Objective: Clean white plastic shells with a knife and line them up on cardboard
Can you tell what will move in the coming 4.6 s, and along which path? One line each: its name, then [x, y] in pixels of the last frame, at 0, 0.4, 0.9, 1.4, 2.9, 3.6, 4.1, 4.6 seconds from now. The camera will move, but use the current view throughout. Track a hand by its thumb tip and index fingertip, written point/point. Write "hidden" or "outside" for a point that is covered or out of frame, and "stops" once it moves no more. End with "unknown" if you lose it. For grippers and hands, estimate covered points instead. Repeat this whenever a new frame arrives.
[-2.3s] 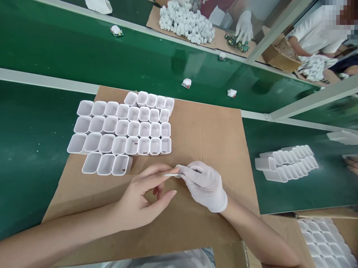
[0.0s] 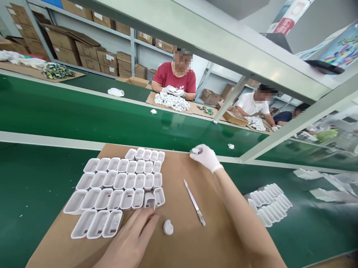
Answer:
white plastic shell: [150, 200] [149, 201] [160, 216] [163, 231] [164, 246] stops
circuit board with white putty: [195, 151] [198, 181] [192, 202] [173, 232] [168, 243] [166, 242] [166, 242] [163, 243]
right hand: [192, 155]/[195, 152] [196, 186]/[197, 173] [190, 203]/[190, 192] [175, 252]/[179, 219] [178, 255]/[183, 239] [180, 251]/[185, 237] [177, 253]/[184, 238] outside/[182, 239]

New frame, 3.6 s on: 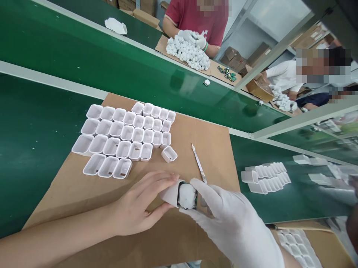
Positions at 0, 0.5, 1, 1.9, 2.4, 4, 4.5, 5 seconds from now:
metal craft knife: [199, 164] [199, 164] [199, 164] [197, 159] [200, 159] [213, 228] [210, 240] hidden
white plastic shell: [172, 194] [171, 193] [170, 191] [164, 190] [160, 192] [149, 198] [149, 199] [146, 198]
circuit board with white putty: [187, 196] [186, 196] [177, 194] [167, 191] [167, 191] [164, 199] [163, 200] [164, 197]
left hand: [167, 199]/[177, 181] [167, 201]/[178, 183] [162, 202]/[173, 182] [173, 194]/[179, 180] [172, 195]/[178, 183] [171, 202]/[178, 198] [173, 206]/[177, 204] [167, 200]/[177, 192]
right hand: [190, 200]/[192, 190] [186, 201]/[191, 191] [185, 229]/[194, 192] [193, 167]/[196, 157] [203, 163]/[204, 167] [188, 213]/[182, 219] [176, 216]/[162, 212] unknown

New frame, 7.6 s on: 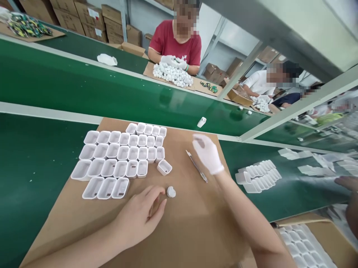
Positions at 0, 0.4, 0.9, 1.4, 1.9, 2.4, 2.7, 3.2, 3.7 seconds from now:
white putty lump: [171, 192] [172, 192] [179, 187] [179, 185] [178, 184] [177, 184] [182, 194] [187, 180] [193, 189]
right hand: [196, 143]/[194, 136] [170, 198]/[167, 188] [180, 188]/[181, 191] [178, 189]/[180, 191] [181, 184]/[182, 191] [182, 187]/[171, 181] [174, 196]/[176, 193] [185, 183]/[182, 177] [185, 200]/[192, 191]

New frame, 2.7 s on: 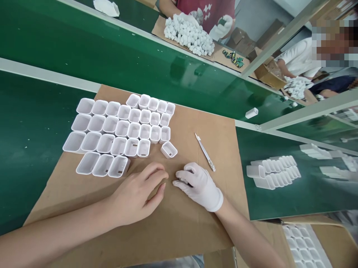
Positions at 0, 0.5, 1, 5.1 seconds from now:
white putty lump: [183, 179] [191, 168] [197, 179] hidden
right hand: [175, 181]/[177, 178] [190, 171]/[187, 163] [187, 190]/[197, 179] unknown

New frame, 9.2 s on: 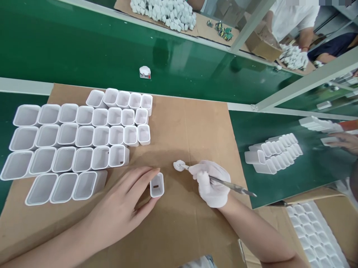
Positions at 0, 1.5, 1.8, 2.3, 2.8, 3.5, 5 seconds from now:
metal craft knife: [220, 181] [202, 160] [187, 153] stops
white plastic shell: [157, 185] [156, 186] [155, 188] [154, 189] [151, 194] [151, 196] [162, 183]
circuit board with white putty: outside outside outside outside outside outside [121, 70]
left hand: [152, 192]/[159, 172] [153, 194]/[159, 173] [151, 194]/[158, 174] [150, 194]/[158, 174] [146, 198]/[158, 179] [148, 204]/[158, 181] [160, 189]/[162, 178]
right hand: [198, 167]/[190, 176] [200, 155]/[191, 153] [189, 162]/[178, 155] [180, 170]/[172, 169] [178, 169]/[172, 169] [175, 171]/[168, 158] [141, 82]/[147, 81]

